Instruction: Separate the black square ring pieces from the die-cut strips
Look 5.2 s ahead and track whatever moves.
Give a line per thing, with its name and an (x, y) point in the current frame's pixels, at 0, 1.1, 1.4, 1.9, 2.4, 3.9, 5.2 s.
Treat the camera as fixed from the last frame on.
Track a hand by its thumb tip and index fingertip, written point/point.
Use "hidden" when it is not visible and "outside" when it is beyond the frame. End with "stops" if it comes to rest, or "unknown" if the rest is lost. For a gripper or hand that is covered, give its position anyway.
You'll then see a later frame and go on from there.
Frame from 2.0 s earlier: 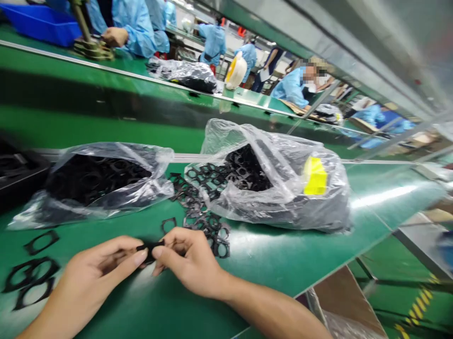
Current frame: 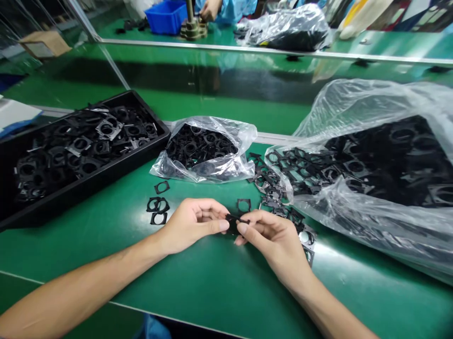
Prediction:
left hand: (233, 225)/(228, 220) (232, 219)/(229, 216) (224, 225)/(235, 226) (224, 224)/(231, 227) (228, 222)/(232, 225) (233, 217)/(231, 213) (121, 110)/(126, 111)
right hand: (234, 224)/(239, 226) (240, 228)/(241, 217) (234, 233)/(236, 244) (239, 233)/(236, 242) (239, 231)/(232, 236) (243, 227)/(239, 228) (243, 217)/(243, 223)

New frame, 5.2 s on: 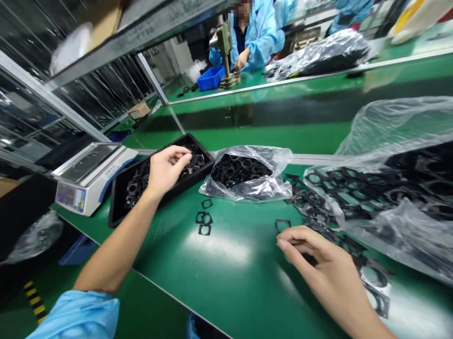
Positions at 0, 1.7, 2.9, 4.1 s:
black square ring frame: (282, 226) (269, 222) (269, 243) (271, 250)
thin black square ring: (200, 218) (256, 299) hidden hidden
left hand: (189, 154)/(191, 154) (263, 224)/(272, 223) (260, 237)/(265, 239) (261, 241)/(268, 245)
right hand: (280, 238)/(280, 244) (251, 278)/(254, 297) (271, 247)/(261, 248) (269, 251)/(263, 257)

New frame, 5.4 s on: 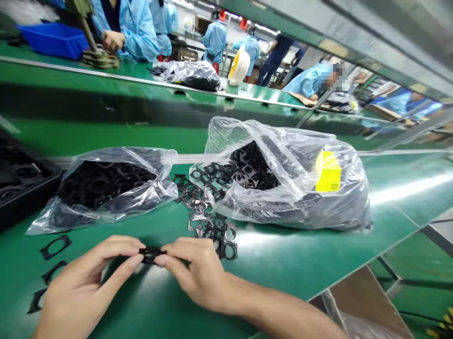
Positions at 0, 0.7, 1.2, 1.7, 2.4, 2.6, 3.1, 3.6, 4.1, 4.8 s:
black square ring frame: (151, 255) (145, 246) (149, 251) (153, 255) (147, 242) (149, 245) (145, 245) stops
left hand: (134, 259)/(136, 252) (142, 237)/(138, 241) unknown
right hand: (155, 260)/(150, 266) (155, 247)/(151, 255) unknown

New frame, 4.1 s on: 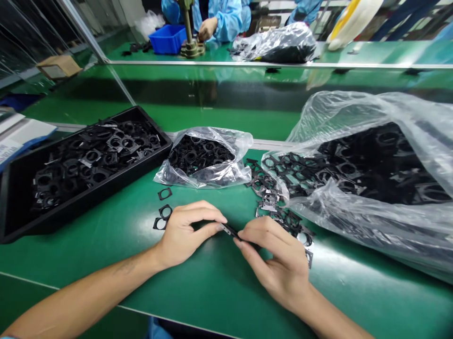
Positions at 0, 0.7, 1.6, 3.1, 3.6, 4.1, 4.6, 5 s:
left hand: (222, 222)/(228, 223) (222, 224)/(227, 223) (224, 216)/(225, 223) (228, 226)/(229, 227) (231, 227)/(227, 240) (230, 239)/(230, 239) (227, 230)/(226, 231) (232, 223)/(224, 223)
right hand: (242, 237)/(238, 240) (245, 232)/(238, 237) (239, 223)/(238, 221) (236, 227)/(233, 237) (236, 229)/(238, 249) (233, 225)/(238, 248) (233, 226)/(236, 249) (225, 235)/(232, 241)

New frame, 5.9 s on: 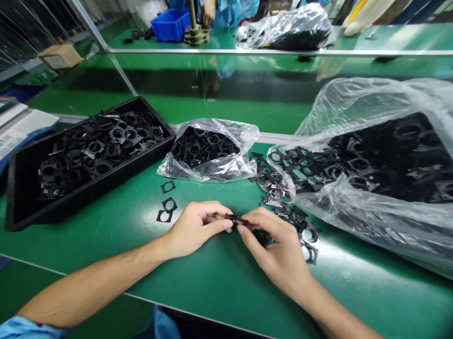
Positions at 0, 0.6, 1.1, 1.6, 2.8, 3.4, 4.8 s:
black square ring frame: (236, 221) (237, 220) (237, 220) (238, 220) (243, 218) (239, 220) (235, 234)
left hand: (235, 222)/(234, 223) (239, 216)/(231, 226) (234, 218)/(233, 223) (235, 220)/(221, 225) (236, 224)/(232, 223) (238, 220)/(228, 227) (235, 236)/(227, 233)
right hand: (240, 223)/(237, 229) (237, 220)/(238, 229) (238, 222)/(237, 229) (238, 224)/(242, 226) (241, 219)/(246, 229) (236, 221)/(239, 230) (233, 231)/(238, 238)

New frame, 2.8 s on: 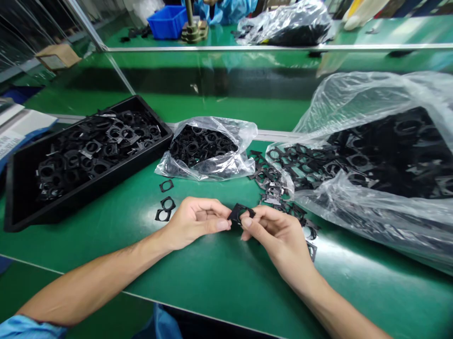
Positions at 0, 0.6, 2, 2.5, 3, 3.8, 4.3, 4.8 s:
black square ring frame: (241, 216) (237, 218) (232, 232) (231, 226) (234, 227) (235, 227) (234, 218) (233, 218)
left hand: (233, 221)/(230, 221) (235, 218)/(226, 225) (232, 233)/(225, 231) (232, 226)/(226, 222) (235, 231)/(229, 225) (233, 223)/(232, 224) (232, 213)/(227, 213) (230, 217)/(230, 208)
right hand: (238, 217)/(244, 227) (233, 218)/(237, 228) (230, 229)/(236, 236) (231, 230)/(235, 230) (231, 222)/(237, 227) (233, 222)/(239, 227) (236, 222)/(239, 226) (235, 227)/(234, 221)

